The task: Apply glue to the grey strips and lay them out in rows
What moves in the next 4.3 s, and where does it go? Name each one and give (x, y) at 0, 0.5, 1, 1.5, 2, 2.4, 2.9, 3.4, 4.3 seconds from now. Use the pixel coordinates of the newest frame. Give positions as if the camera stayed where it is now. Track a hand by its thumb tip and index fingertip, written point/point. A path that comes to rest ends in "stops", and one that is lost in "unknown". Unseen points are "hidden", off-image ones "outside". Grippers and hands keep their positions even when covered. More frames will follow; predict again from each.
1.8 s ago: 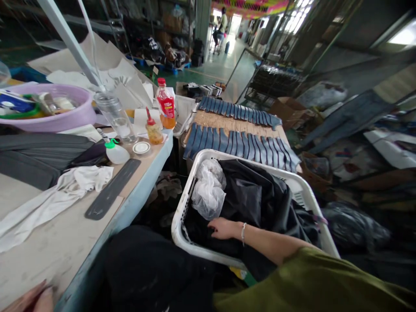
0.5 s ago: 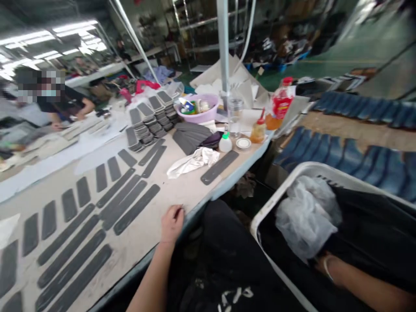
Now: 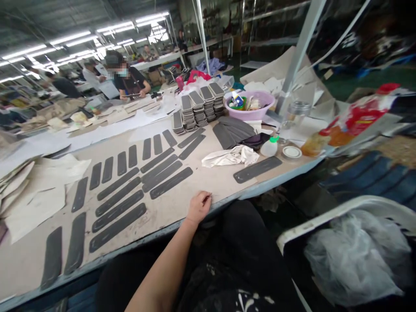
stack of black and beige strips: hidden hidden (376, 267) (335, 249) (313, 261) (333, 260) (279, 227) (279, 227) (285, 232)
beige-backed strip: hidden hidden hidden hidden hidden hidden (327, 287) (314, 281) (379, 229)
left hand: (211, 198)/(213, 196) (213, 198)/(212, 194) (214, 197)/(212, 193) (356, 265)/(350, 259) (312, 240)/(301, 230) (338, 257)/(328, 242) (273, 215)/(270, 212) (277, 220)/(272, 217) (281, 212)/(279, 211)

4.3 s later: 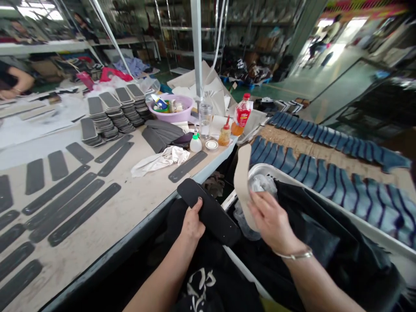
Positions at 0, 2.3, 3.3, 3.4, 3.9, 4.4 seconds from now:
stack of black and beige strips: (208, 212) (204, 208) (196, 215) (192, 217) (175, 215) (152, 227)
small bunch of black strips: hidden hidden (266, 218) (274, 230) (193, 231) hidden
left hand: (202, 198)/(203, 197) (206, 204)/(202, 202) (191, 202)/(190, 199) (187, 204)/(186, 200) (184, 214)/(189, 209) (148, 230)/(153, 218)

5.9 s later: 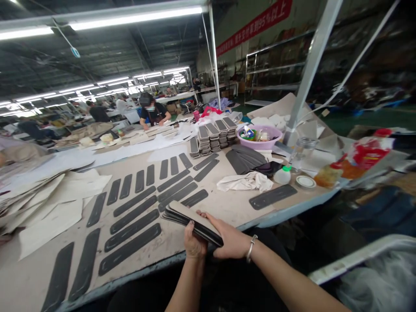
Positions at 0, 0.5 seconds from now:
stack of black and beige strips: (194, 225) (202, 222)
left hand: (191, 221)/(189, 210) (195, 260)/(197, 252)
right hand: (216, 257)/(206, 213) (230, 225)/(208, 214)

